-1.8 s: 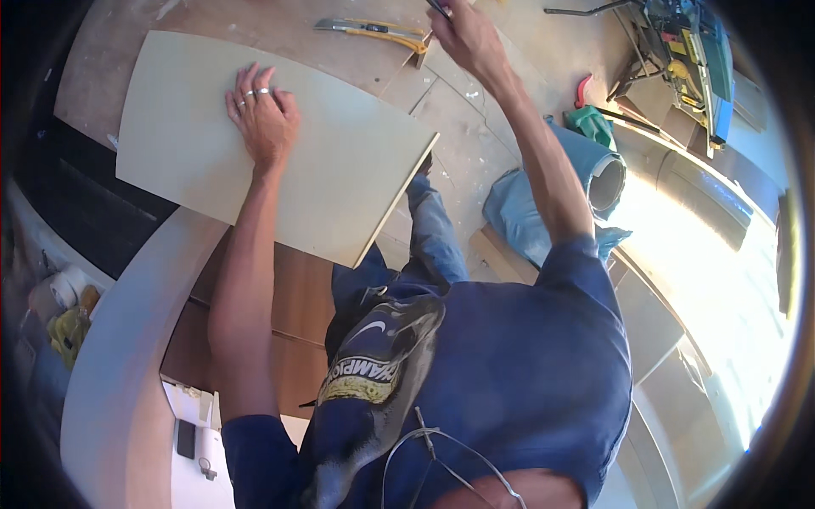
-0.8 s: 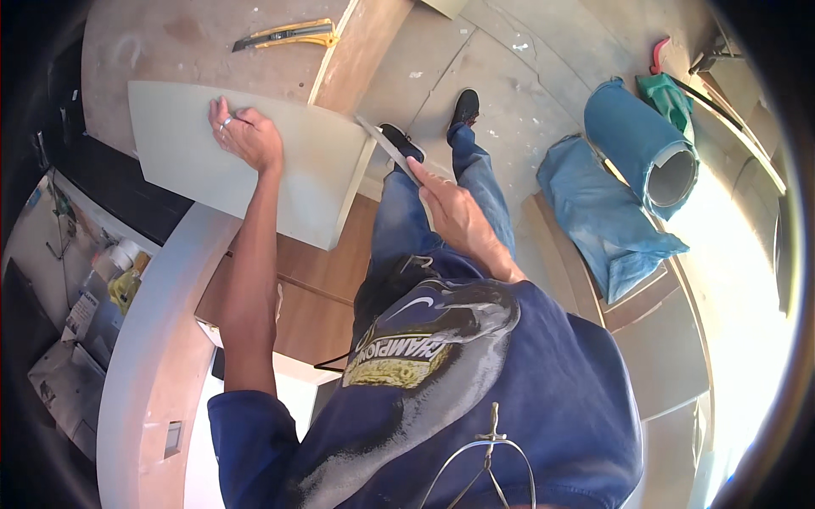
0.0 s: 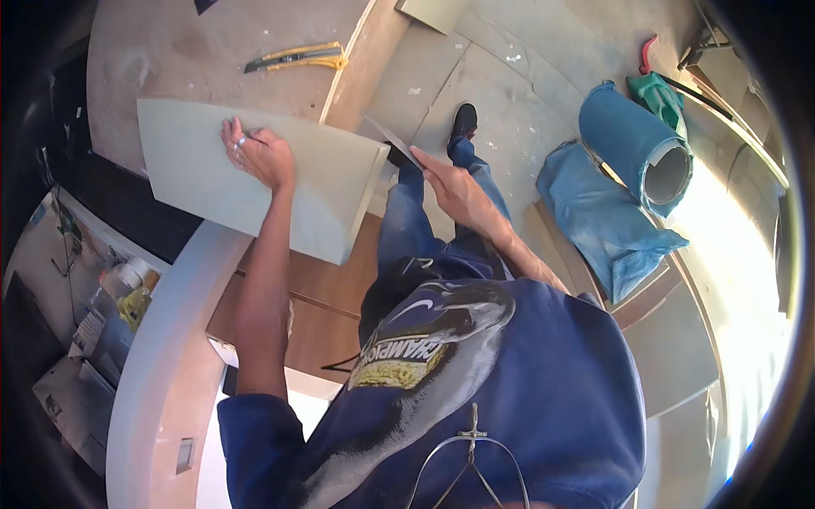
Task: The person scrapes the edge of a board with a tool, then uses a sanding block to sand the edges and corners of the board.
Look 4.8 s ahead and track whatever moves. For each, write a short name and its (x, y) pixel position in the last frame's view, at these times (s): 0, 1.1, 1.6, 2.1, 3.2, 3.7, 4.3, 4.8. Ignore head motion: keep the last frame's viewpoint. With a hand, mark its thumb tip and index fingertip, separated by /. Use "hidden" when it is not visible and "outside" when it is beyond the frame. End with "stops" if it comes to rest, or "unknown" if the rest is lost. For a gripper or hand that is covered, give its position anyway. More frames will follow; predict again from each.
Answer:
pale cream rectangular board: (259, 176) (257, 172) (257, 174) (252, 171) (255, 173) (250, 172) (239, 166) (252, 168)
metal file with pale handle: (414, 158) (407, 161) (441, 164) (414, 150) (411, 165) (413, 163) (230, 30) (258, 32)
left hand: (253, 127)/(235, 116) (255, 131)/(238, 119) (255, 131)/(237, 119) (258, 129)/(238, 117) (259, 126)/(239, 115) (264, 127)/(242, 114) (268, 122)/(244, 112) (281, 114)/(268, 97)
right hand: (430, 181)/(419, 151) (426, 186)/(414, 157) (418, 161)/(417, 132) (405, 165)/(398, 144) (426, 176)/(413, 150) (406, 172)/(410, 146) (272, 21)/(250, 15) (417, 99)/(417, 83)

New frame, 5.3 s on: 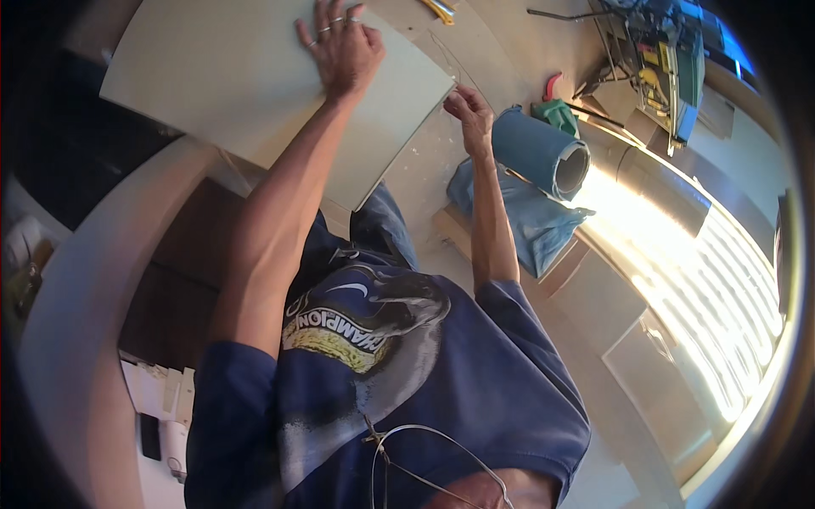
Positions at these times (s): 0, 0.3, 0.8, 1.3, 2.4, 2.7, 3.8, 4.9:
pale cream rectangular board: (274, 79) (301, 70) (270, 82) (268, 89) (296, 83) (295, 85) (287, 85) (291, 79)
dark sanding block: outside outside outside hidden (449, 127) (466, 93) (440, 125) (417, 151)
left hand: (363, 27)/(356, 5) (357, 27)/(356, 5) (326, 37)/(325, 13) (328, 33)/(326, 14) (363, 55)/(385, 47) (365, 55)/(389, 47) (361, 60)/(386, 51) (365, 55)/(383, 47)
right hand: (453, 94)/(453, 83) (445, 94)/(441, 90) outside outside (441, 120)/(425, 94) (439, 103)/(439, 73) (437, 125)/(418, 102) (384, 148)/(410, 125)

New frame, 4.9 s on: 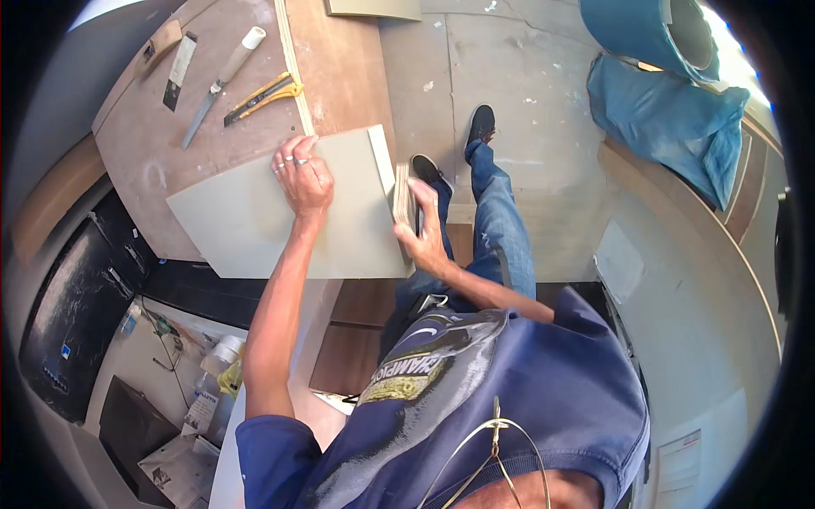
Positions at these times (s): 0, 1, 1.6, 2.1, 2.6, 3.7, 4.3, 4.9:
pale cream rectangular board: (293, 210) (314, 203) (311, 224) (307, 218) (291, 215) (286, 212) (272, 220) (274, 217)
dark sanding block: (406, 210) (422, 249) (497, 239) (475, 165) (405, 103) (422, 105) (410, 98) (212, 22)
left hand: (311, 155)/(314, 135) (305, 130)/(306, 112) (369, 110)/(365, 90) (323, 109)/(330, 95) (282, 139)/(274, 124) (283, 143)/(275, 126) (288, 143)/(278, 127) (292, 140)/(281, 126)
right hand: (387, 216)/(407, 167) (406, 258)/(419, 222) (484, 245)/(500, 213) (466, 172)/(466, 135) (393, 128)/(383, 92) (416, 133)/(401, 96) (401, 125)/(398, 75) (262, 86)/(247, 66)

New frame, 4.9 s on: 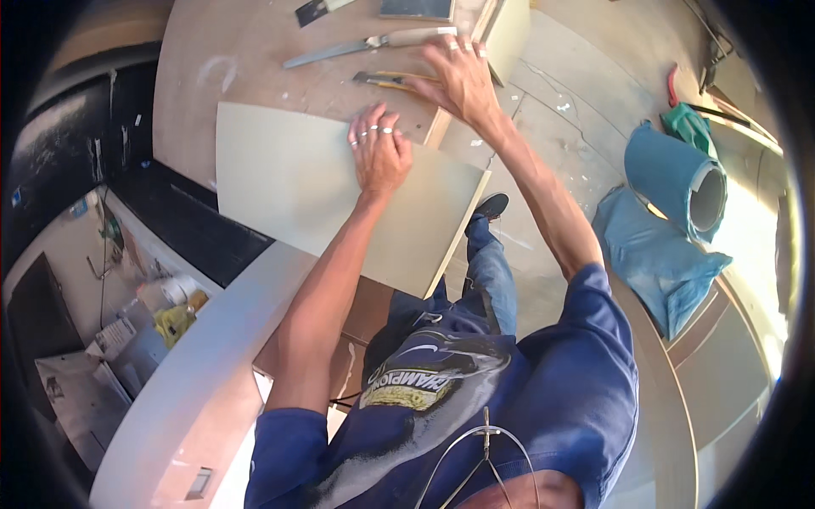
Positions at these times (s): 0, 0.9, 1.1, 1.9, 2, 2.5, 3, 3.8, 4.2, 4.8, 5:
pale cream rectangular board: (344, 191) (340, 180) (339, 181) (348, 123) (347, 119) (325, 130) (339, 130) stops
wooden hand plane: outside outside outside outside outside outside outside (463, 440) (528, 432) (577, 422) (577, 416)
left hand: (396, 133)/(394, 115) (392, 135)/(390, 115) (278, 152)/(270, 138) (243, 141)/(233, 141) (241, 140)/(232, 141) (241, 149)/(233, 149) (240, 149)/(230, 148) (417, 428)/(440, 407) (510, 430)/(517, 418) (545, 433)/(577, 412) (552, 432)/(581, 393)
right hand: (411, 73)/(414, 48) (469, 219)/(487, 204) (481, 228)/(491, 210) (498, 192)/(498, 187) (508, 181)/(517, 176) outside (278, 18)/outside (413, 417)/(489, 418) (492, 427)/(552, 422) (563, 431)/(594, 401) (565, 424)/(593, 393)

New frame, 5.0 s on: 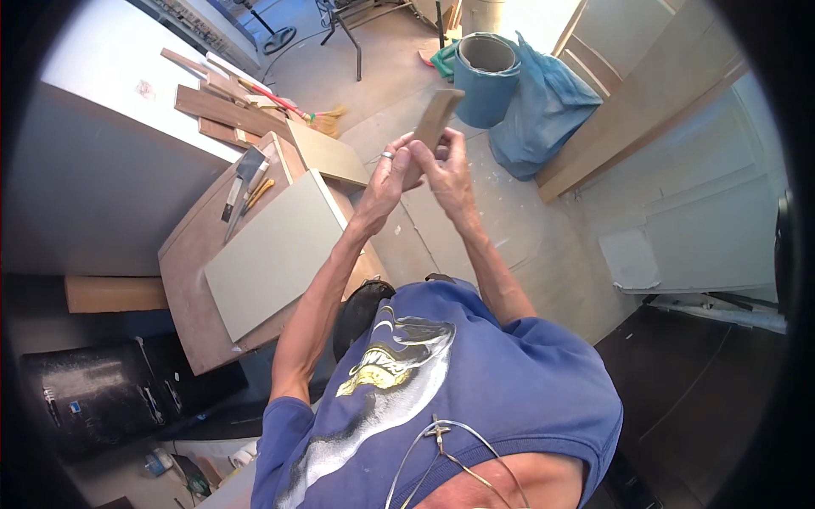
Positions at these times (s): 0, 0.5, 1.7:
wooden hand plane: (428, 137) (377, 139) (382, 191)
left hand: (401, 150)/(413, 139) (348, 144)/(398, 153) (341, 176)/(361, 182)
right hand: (419, 145)/(431, 131) (410, 155)/(401, 138) (386, 202)/(384, 197)

